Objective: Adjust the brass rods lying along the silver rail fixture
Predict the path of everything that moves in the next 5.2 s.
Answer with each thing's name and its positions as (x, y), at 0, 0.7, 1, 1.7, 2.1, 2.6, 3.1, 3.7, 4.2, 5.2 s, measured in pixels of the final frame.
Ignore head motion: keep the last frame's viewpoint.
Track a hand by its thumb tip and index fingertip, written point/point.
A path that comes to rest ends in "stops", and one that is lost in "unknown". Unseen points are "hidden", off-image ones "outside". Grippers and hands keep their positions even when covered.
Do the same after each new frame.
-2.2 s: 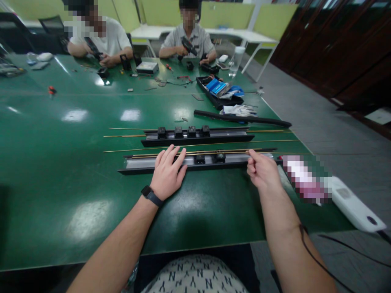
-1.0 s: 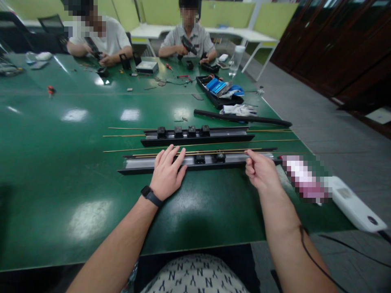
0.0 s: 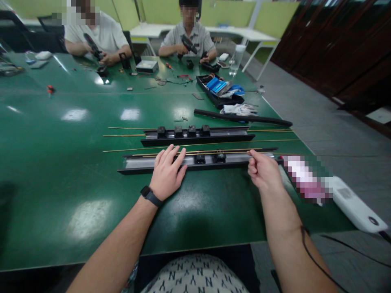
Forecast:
right hand: (249, 149)/(249, 153) (248, 149)/(247, 152) (249, 150)/(247, 152) (252, 150)/(250, 152) (252, 150)/(249, 152) (255, 150)/(254, 151) (255, 149)/(253, 151) (253, 148)/(252, 152) (257, 147)/(258, 151) (249, 148)/(249, 152)

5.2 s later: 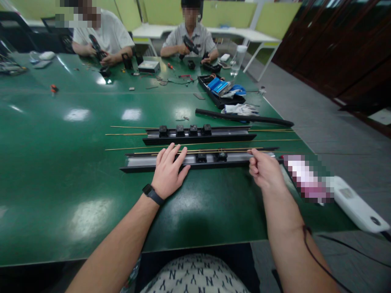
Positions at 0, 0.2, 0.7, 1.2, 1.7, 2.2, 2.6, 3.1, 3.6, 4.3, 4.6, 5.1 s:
thin brass rod: (245, 150) (245, 150) (245, 150) (244, 150) (245, 150) (244, 150) (244, 150) (244, 151) (245, 151) (240, 151) (233, 151) (230, 151)
right hand: (250, 148)/(250, 152) (251, 149)/(249, 151) (258, 149)/(256, 151) (260, 150)/(258, 151) (262, 149)/(259, 151) (260, 147)/(258, 151) (253, 147)/(253, 152) (253, 149)/(252, 151) (248, 148)/(246, 152) (250, 149)/(248, 151) (242, 149)/(240, 152) (244, 149)/(241, 152)

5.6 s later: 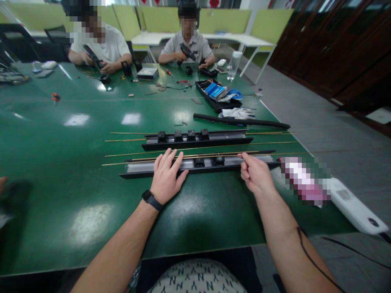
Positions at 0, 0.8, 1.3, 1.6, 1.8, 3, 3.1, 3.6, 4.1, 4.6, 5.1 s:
thin brass rod: (224, 155) (223, 154) (220, 155) (219, 155) (217, 155) (209, 155) (210, 155) (207, 155) (203, 155) (199, 155) (197, 156)

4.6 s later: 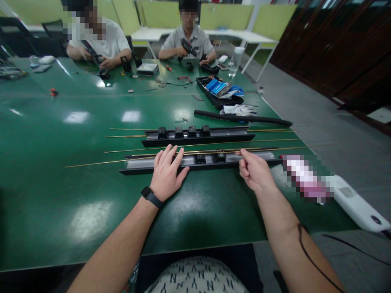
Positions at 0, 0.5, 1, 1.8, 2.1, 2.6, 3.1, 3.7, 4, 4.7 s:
thin brass rod: (200, 152) (198, 153) (194, 153) (192, 153) (190, 153) (188, 154) (186, 153) (184, 153) stops

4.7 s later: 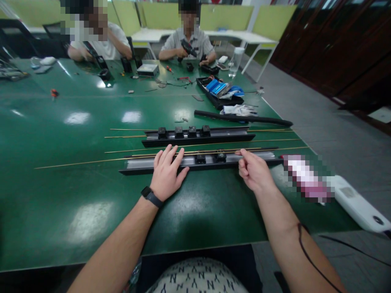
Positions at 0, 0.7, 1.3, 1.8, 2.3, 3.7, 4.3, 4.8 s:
thin brass rod: (181, 154) (180, 155) (177, 154) (175, 155) (174, 154) (172, 155) (168, 155) (166, 155)

